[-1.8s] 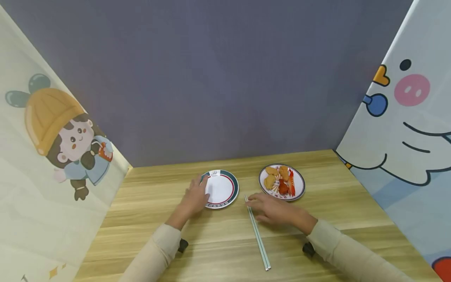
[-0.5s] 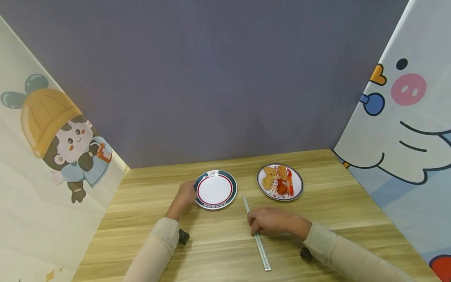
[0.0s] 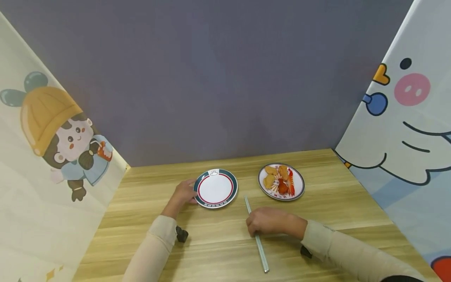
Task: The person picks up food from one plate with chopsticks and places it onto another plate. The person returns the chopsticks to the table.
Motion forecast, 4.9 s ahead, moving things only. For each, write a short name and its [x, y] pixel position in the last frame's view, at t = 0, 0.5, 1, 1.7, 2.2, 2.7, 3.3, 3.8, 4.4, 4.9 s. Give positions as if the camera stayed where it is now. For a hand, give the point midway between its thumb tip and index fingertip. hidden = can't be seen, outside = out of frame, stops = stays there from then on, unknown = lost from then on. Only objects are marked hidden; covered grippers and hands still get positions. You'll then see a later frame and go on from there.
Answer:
pale green chopsticks: [257, 236] [257, 236] [251, 224] [260, 199] [257, 199] [256, 201] [258, 202] [265, 186] [274, 173] [283, 165]
right hand: [258, 237] [257, 237] [253, 222] [261, 203] [255, 201] [255, 205] [256, 207] [261, 190] [266, 173] [278, 161]

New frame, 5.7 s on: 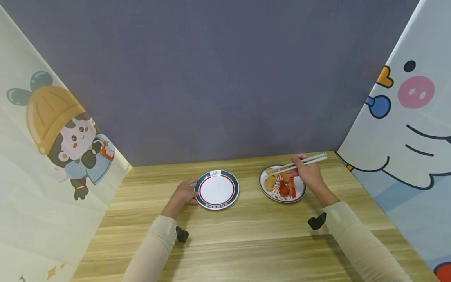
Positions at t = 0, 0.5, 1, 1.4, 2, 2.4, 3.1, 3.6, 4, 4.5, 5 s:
pale green chopsticks: [298, 164] [299, 165] [297, 165] [297, 165] [301, 165] [302, 165] [303, 164] [298, 164] [290, 166] [283, 169] [276, 173]
small golden fried chicken piece: [272, 172] [272, 172] [272, 172] [272, 172] [272, 171] [272, 171] [266, 167] [260, 170] [253, 172] [247, 176] [240, 180]
right hand: [296, 158] [298, 158] [296, 158] [297, 159] [301, 159] [304, 159] [303, 157] [297, 158] [290, 160] [284, 162] [277, 165]

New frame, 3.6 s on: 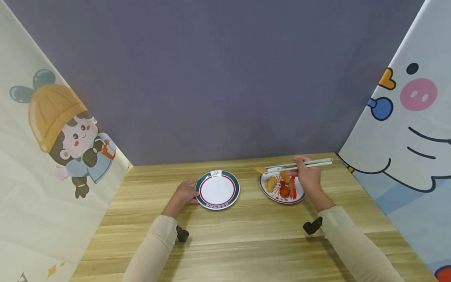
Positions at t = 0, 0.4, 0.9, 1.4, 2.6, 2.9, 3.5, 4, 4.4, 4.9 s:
pale green chopsticks: [299, 165] [291, 167] [284, 170] [277, 173] [265, 181] [263, 183] [262, 184] [266, 181] [272, 177] [284, 174]
small golden fried chicken piece: [261, 170] [254, 172] [248, 176] [241, 180] [233, 190] [231, 192] stops
right hand: [299, 159] [292, 160] [285, 163] [278, 165] [265, 175] [263, 177] [261, 178] [265, 174] [271, 170] [285, 166]

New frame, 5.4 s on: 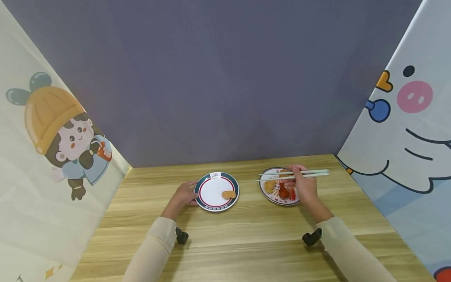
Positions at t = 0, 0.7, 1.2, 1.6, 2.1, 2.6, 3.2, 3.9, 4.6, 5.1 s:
pale green chopsticks: [294, 175] [304, 179] [307, 180] [306, 180] [306, 180] [303, 180] [303, 180] [301, 181] stops
right hand: [294, 167] [307, 171] [310, 173] [311, 173] [311, 172] [307, 173] stops

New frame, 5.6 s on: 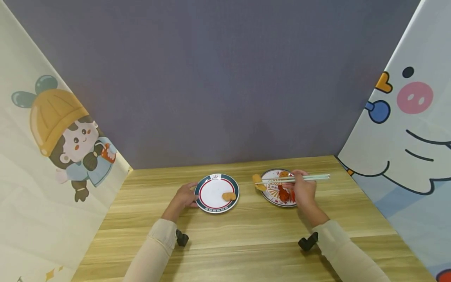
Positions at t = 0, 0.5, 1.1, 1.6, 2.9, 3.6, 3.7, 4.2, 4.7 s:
pale green chopsticks: [292, 179] [288, 180] [276, 182] [268, 181] [260, 181] [273, 178] [276, 178] [288, 177] [300, 179]
golden fried chicken wing: [259, 183] [254, 185] [244, 187] [237, 187] [224, 186] stops
right hand: [297, 173] [292, 173] [280, 175] [272, 175] [261, 173] [276, 171] [278, 171] [291, 171] [304, 173]

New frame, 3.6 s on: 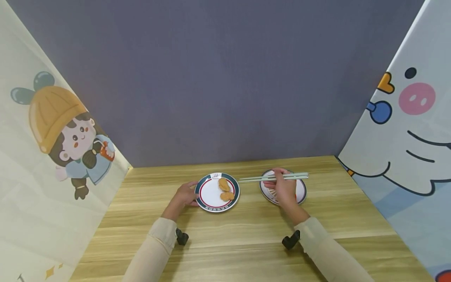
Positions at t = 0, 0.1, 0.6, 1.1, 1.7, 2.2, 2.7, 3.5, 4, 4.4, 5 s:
pale green chopsticks: [274, 178] [276, 178] [288, 177] [300, 179] [311, 181] [315, 183] [315, 184] [314, 184] [314, 183] [310, 181] [302, 179]
red glazed chicken wing: [284, 194] [284, 194] [284, 194] [284, 194] [284, 194] [284, 194] [284, 194] [283, 193] [277, 189] [271, 185] [264, 183]
right hand: [277, 171] [279, 170] [291, 171] [304, 173] [315, 173] [319, 175] [320, 176] [320, 177] [321, 176] [317, 174] [309, 172]

